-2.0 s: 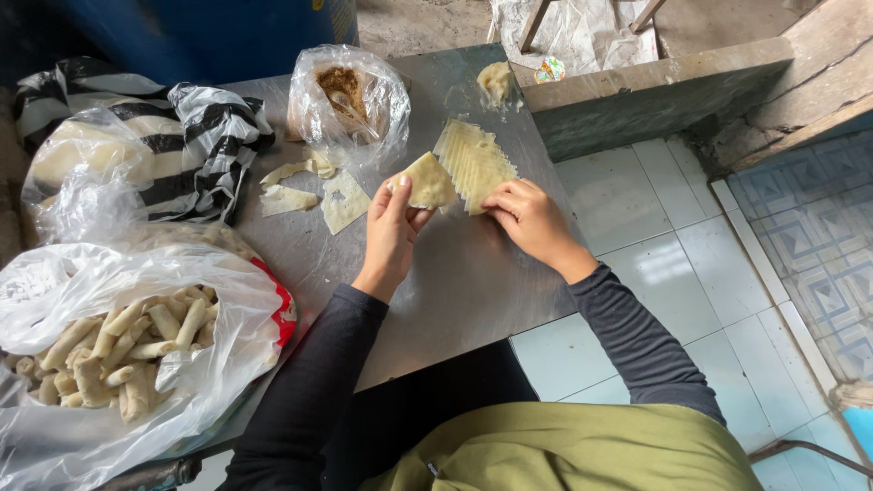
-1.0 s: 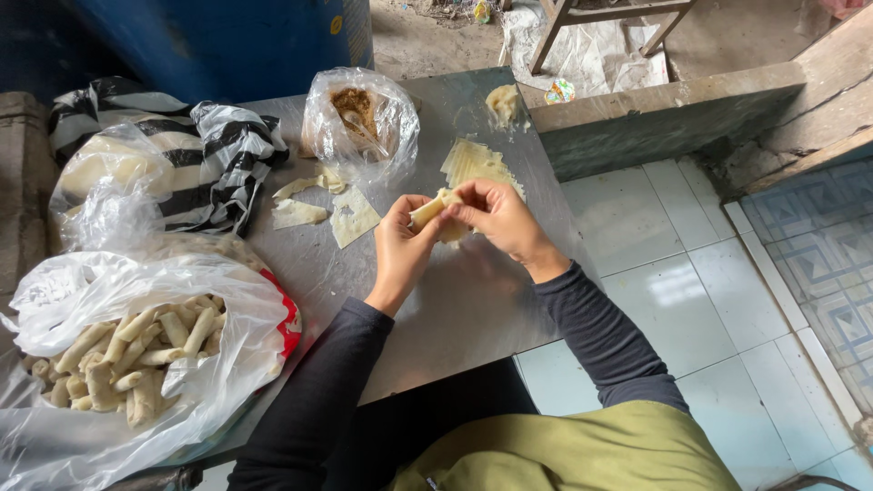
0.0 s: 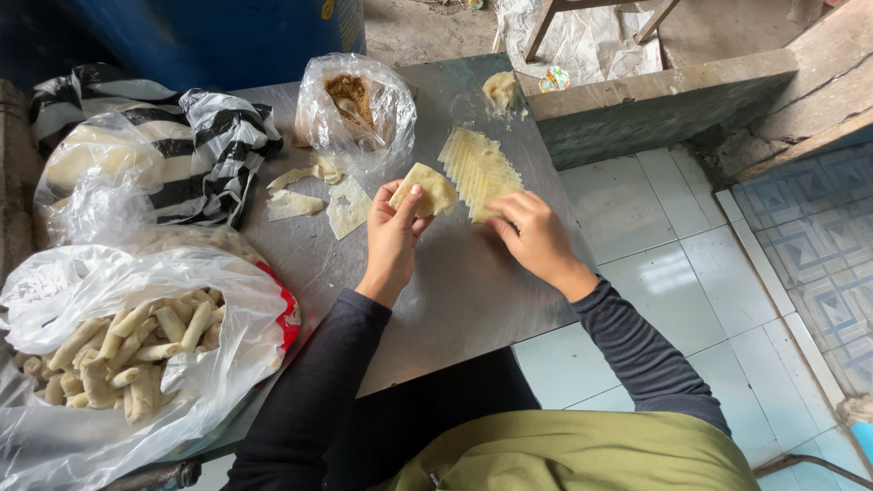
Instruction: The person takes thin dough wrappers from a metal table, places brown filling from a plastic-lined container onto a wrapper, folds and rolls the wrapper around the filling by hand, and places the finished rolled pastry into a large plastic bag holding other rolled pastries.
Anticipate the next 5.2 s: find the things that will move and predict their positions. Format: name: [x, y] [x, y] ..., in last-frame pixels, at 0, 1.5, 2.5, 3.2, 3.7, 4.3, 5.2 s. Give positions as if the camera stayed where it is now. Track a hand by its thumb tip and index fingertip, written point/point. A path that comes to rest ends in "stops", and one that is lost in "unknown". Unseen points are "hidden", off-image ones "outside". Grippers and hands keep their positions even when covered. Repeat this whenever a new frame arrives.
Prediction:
stack of thin dough wrappers: [427, 191] [443, 172] [435, 169] [435, 173] [436, 175] [431, 160] [416, 167]
thin dough wrapper: hidden hidden hidden hidden hidden [468, 148] [492, 196]
left hand: [414, 187]/[413, 184] [448, 198]/[442, 161] [430, 180]/[435, 175] [433, 185]/[438, 179] [434, 188]/[431, 185] [406, 175]/[413, 173] [394, 174]/[400, 173]
right hand: [492, 220]/[490, 207] [461, 198]/[457, 186] [447, 179]/[445, 168] [447, 180]/[446, 174] [451, 172]/[449, 176] [492, 145]/[482, 139] [512, 206]/[496, 199]

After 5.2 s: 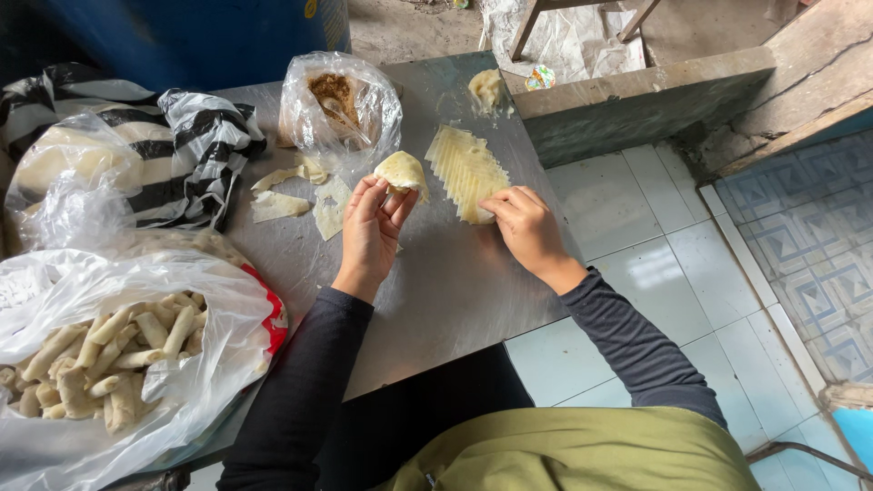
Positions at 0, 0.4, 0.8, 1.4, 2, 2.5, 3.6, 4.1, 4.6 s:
stack of thin dough wrappers: [401, 172] [417, 176] [446, 193] [442, 192] [439, 194] [405, 182] [446, 200] stops
thin dough wrapper: hidden hidden hidden hidden [472, 190] [485, 207] hidden hidden hidden
left hand: [379, 180]/[385, 179] [397, 185]/[404, 184] [434, 199]/[440, 195] [445, 207]/[442, 191] [435, 199]/[436, 188] [400, 188]/[394, 181] [451, 214]/[446, 191] [456, 212]/[446, 197] [439, 200]/[446, 195]
right hand: [499, 209]/[483, 202] [485, 220]/[479, 209] [463, 218]/[467, 198] [465, 202]/[455, 200] [481, 186]/[474, 181] [505, 215]/[492, 205] [468, 202]/[460, 196] [460, 200]/[456, 200] [480, 186]/[471, 184]

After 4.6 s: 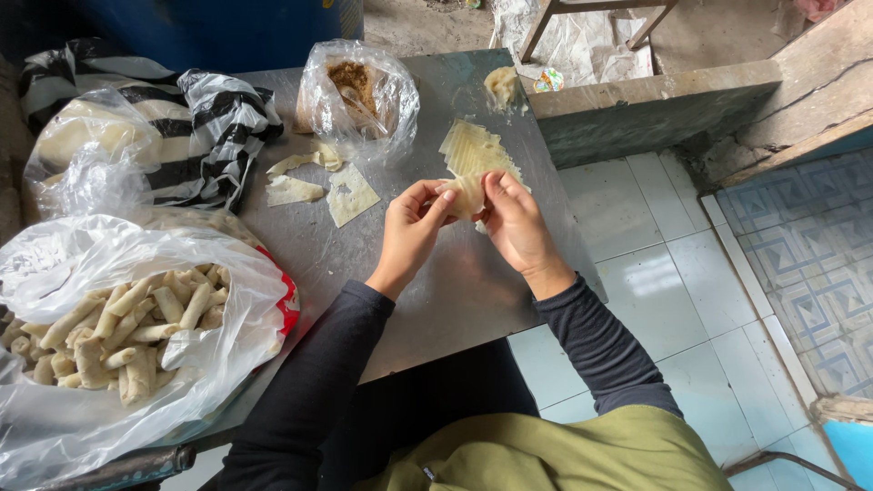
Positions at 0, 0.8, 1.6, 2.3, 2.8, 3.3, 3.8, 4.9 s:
stack of thin dough wrappers: [454, 196] [430, 183] [446, 192] [477, 209] [477, 196] [439, 176] [452, 194] [502, 226]
thin dough wrapper: [471, 195] [495, 211] [496, 214] hidden hidden hidden hidden hidden
thin dough wrapper: hidden hidden hidden [490, 203] [532, 179] [495, 217] [494, 218] hidden
left hand: [449, 194]/[456, 189] [409, 181]/[414, 181] [427, 186]/[434, 189] [465, 214]/[478, 201] [456, 203]/[467, 183] [437, 193]/[440, 164] [451, 203]/[457, 174] [497, 240]/[486, 219]
right hand: [490, 182]/[482, 179] [513, 219]/[498, 210] [500, 229]/[493, 219] [513, 196]/[501, 189] [553, 180]/[542, 179] [509, 227]/[500, 220] [501, 233]/[493, 222] [511, 216]/[516, 205]

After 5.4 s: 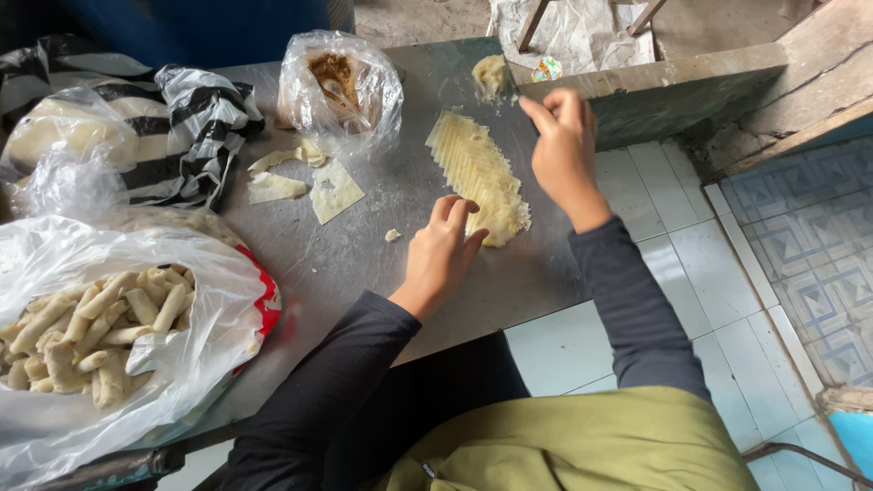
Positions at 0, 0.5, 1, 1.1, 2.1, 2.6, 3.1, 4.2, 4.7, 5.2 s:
dab of pale paste: hidden [492, 76] [513, 102] [509, 131] [487, 209] [482, 203] [477, 173] [476, 168] [469, 167] hidden
left hand: [485, 233]/[473, 206] [467, 227]/[451, 185] [478, 234]/[448, 184] [484, 236]/[449, 183] [499, 232]/[446, 161] [497, 232]/[444, 164] [498, 231]/[451, 174] stops
right hand: [545, 128]/[524, 104] [491, 78]/[489, 63] [535, 123]/[519, 105] [539, 142]/[517, 133] [534, 206]/[486, 202] [516, 194]/[476, 211] [504, 166]/[465, 177] [514, 152]/[477, 143] [493, 163]/[458, 171] [481, 124]/[446, 121]

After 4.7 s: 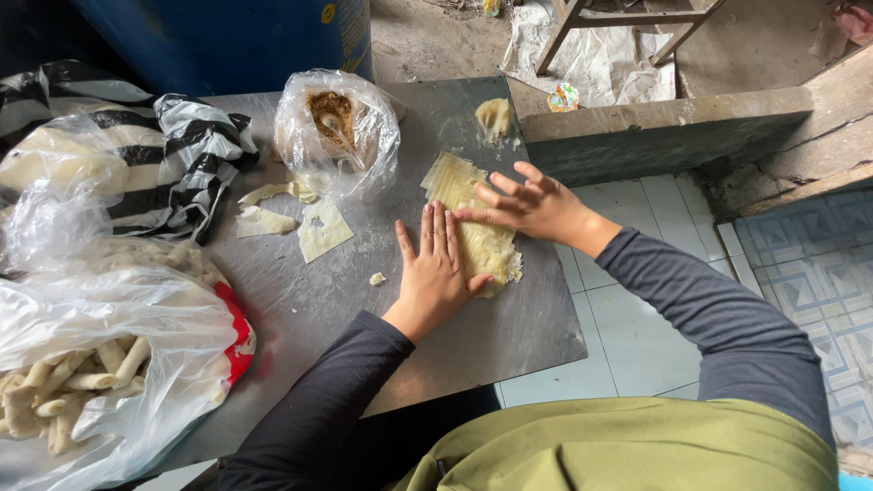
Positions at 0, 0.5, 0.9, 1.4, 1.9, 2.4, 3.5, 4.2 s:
torn piece of dough wrapper: [265, 222] [265, 222] [265, 222] [265, 222] [265, 222] [265, 222] [265, 222] [284, 220]
left hand: [492, 276]/[446, 213] [493, 276]/[445, 212] [492, 263]/[441, 194] [487, 257]/[437, 194] [488, 257]/[437, 195] [488, 255]/[438, 193] [488, 257]/[438, 194] [277, 221]/[282, 209]
right hand: [492, 205]/[454, 212] [482, 164]/[447, 159] [490, 195]/[447, 173] [493, 178]/[449, 175] [476, 161]/[438, 155] [486, 173]/[459, 153] [484, 163]/[447, 154] [496, 225]/[480, 176]

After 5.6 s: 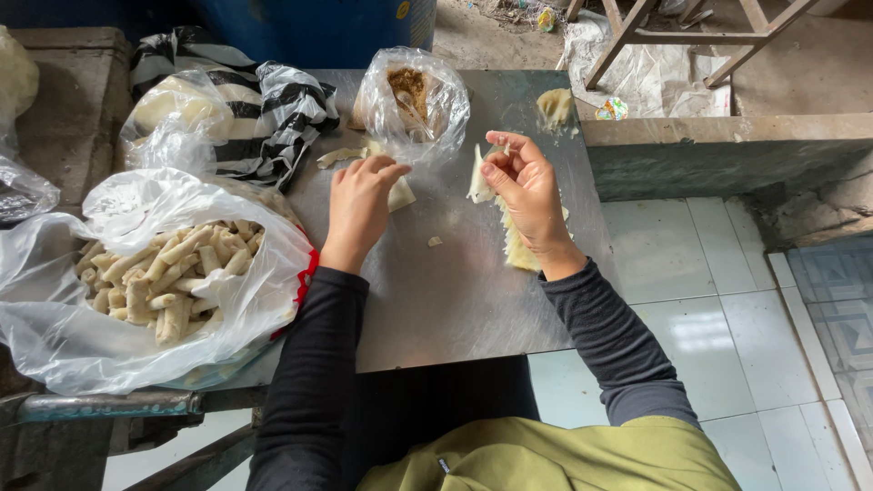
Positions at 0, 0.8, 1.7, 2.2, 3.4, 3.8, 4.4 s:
square dough wrapper with a hole: [397, 194] [450, 225] [455, 246] [453, 255] stops
torn piece of dough wrapper: [479, 177] [494, 170] [486, 179] [453, 214] [450, 248] [454, 246] [457, 250]
left hand: [381, 185]/[403, 169] [435, 217]/[433, 210] [438, 238]/[426, 216] [437, 209]/[445, 213] [433, 246]/[424, 240] [435, 244]/[423, 238] [438, 243]/[433, 244]
right hand: [483, 169]/[489, 139] [500, 157]/[504, 133] [491, 167]/[493, 146] [467, 198]/[464, 176] [457, 239]/[455, 207] [476, 229]/[452, 208] [486, 249]/[453, 218]

